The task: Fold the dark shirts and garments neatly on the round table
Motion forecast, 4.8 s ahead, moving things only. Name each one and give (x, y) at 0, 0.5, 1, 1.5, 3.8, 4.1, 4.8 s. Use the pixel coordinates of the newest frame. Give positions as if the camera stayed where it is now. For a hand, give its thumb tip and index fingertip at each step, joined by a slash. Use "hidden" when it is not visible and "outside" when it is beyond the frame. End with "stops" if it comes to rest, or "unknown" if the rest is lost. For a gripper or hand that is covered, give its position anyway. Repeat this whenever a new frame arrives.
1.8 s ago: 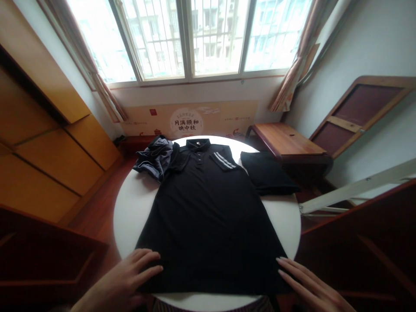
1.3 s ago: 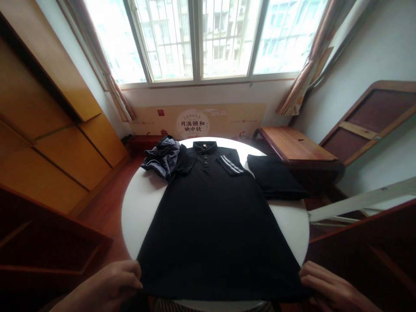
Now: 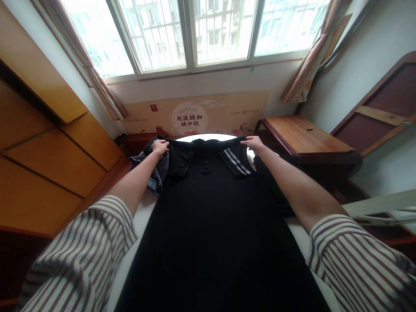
black polo shirt with white sleeve stripes: (211, 217) (211, 241) (214, 256) (216, 261) (216, 222) (211, 213) (217, 236)
left hand: (171, 141)/(169, 142) (123, 177)/(125, 176) (114, 285)/(123, 286) (154, 209)/(165, 201) (190, 141)/(193, 140) (173, 219)/(174, 206) outside
right hand: (237, 141)/(242, 141) (297, 173)/(298, 165) outside/(317, 311) (280, 223)/(277, 215) unknown

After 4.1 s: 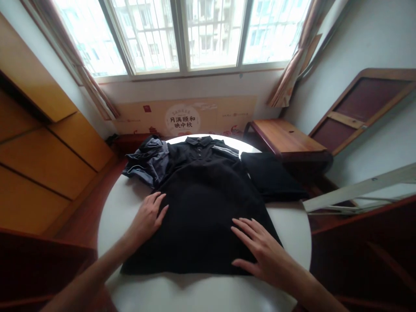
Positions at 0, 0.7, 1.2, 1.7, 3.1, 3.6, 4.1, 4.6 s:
black polo shirt with white sleeve stripes: (203, 204) (208, 222) (205, 225) (206, 211) (206, 213) (203, 223) (203, 223) (207, 223)
left hand: (169, 208)/(170, 198) (129, 300)/(139, 298) (168, 184)/(167, 177) (172, 153)/(164, 146) (203, 190)/(204, 183) (183, 298)/(193, 291) (182, 223)/(190, 219) (170, 157)/(167, 153)
right hand: (237, 255)/(231, 229) (311, 301)/(293, 307) (221, 204)/(218, 203) (221, 159)/(224, 149) (232, 142)/(231, 140) (241, 211)/(242, 202) (257, 220)/(260, 223) (207, 197)/(212, 201)

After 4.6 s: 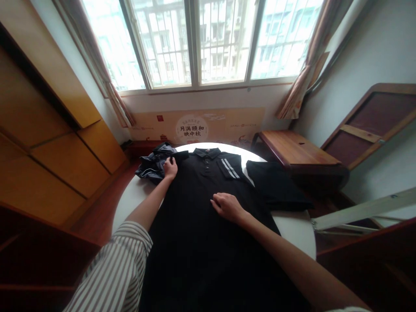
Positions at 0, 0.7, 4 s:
black polo shirt with white sleeve stripes: (211, 225) (211, 222) (243, 222)
left hand: (179, 162)/(177, 159) (193, 171)/(195, 172) outside
right hand: (212, 201)/(217, 205) (213, 203)/(218, 207) (229, 159)/(231, 153)

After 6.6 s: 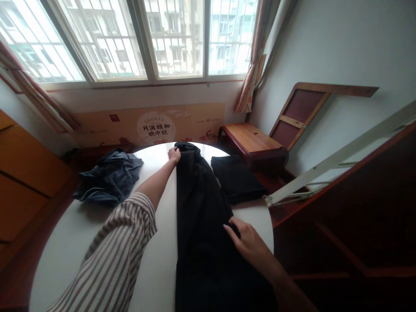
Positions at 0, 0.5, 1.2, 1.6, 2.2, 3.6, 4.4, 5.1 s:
black polo shirt with white sleeve stripes: (205, 221) (190, 222) (189, 222) (189, 223) (190, 228) (193, 226) (196, 224) (192, 224)
left hand: (179, 148)/(178, 148) (162, 165)/(161, 159) outside/(189, 302) outside outside (159, 175)/(161, 172) (154, 175)/(159, 167) (154, 176)/(159, 167)
right hand: (225, 226)/(227, 231) (209, 237)/(215, 234) (201, 192)/(204, 192) (198, 180)/(197, 180) (197, 216)/(210, 210) (181, 232)/(173, 210) (167, 213)/(160, 200) (176, 269)/(156, 258)

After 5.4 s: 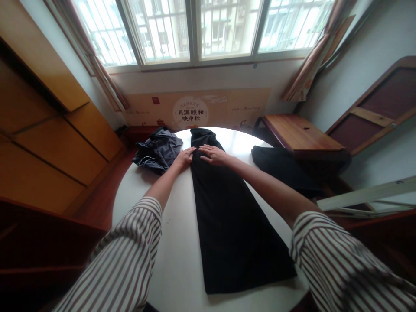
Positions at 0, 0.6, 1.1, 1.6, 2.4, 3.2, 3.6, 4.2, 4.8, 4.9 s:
left hand: (193, 155)/(197, 149) (191, 155)/(197, 149) (195, 160)/(200, 156) (218, 293)/(225, 283) (209, 294)/(221, 283) (223, 281)/(234, 269) (224, 294)/(229, 286) (224, 299)/(228, 289) (224, 290)/(217, 259) (231, 311)/(218, 272)
right hand: (201, 161)/(198, 153) (214, 242)/(197, 215) (255, 282)/(241, 254) (245, 285)/(235, 275) (307, 264)/(286, 255) (304, 273)/(281, 259) (303, 281)/(286, 273) (203, 188)/(198, 176) (228, 210)/(218, 198) (229, 206)/(221, 194)

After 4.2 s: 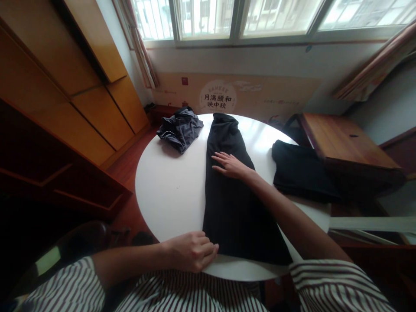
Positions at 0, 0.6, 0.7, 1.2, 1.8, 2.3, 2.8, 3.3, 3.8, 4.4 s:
black polo shirt with white sleeve stripes: (235, 186) (233, 184) (233, 184) (232, 184) (232, 184) (232, 184) (232, 184) (238, 164) (223, 178) (223, 179)
left hand: (212, 252)/(217, 247) (214, 245)/(213, 224) (216, 260)/(212, 233) (212, 255)/(204, 251) (208, 199)/(211, 187) (212, 154)/(212, 152) (217, 154)/(215, 151) (202, 140)/(196, 119) (206, 133)/(201, 127) (206, 213)/(212, 194)
right hand: (214, 168)/(212, 157) (233, 191)/(227, 179) (235, 188)/(230, 177) (236, 188)/(232, 176) (259, 191)/(264, 201) (250, 158)/(253, 160) (243, 157)/(245, 157) (328, 141)/(343, 118) (245, 145)/(252, 138) (240, 183)/(251, 163)

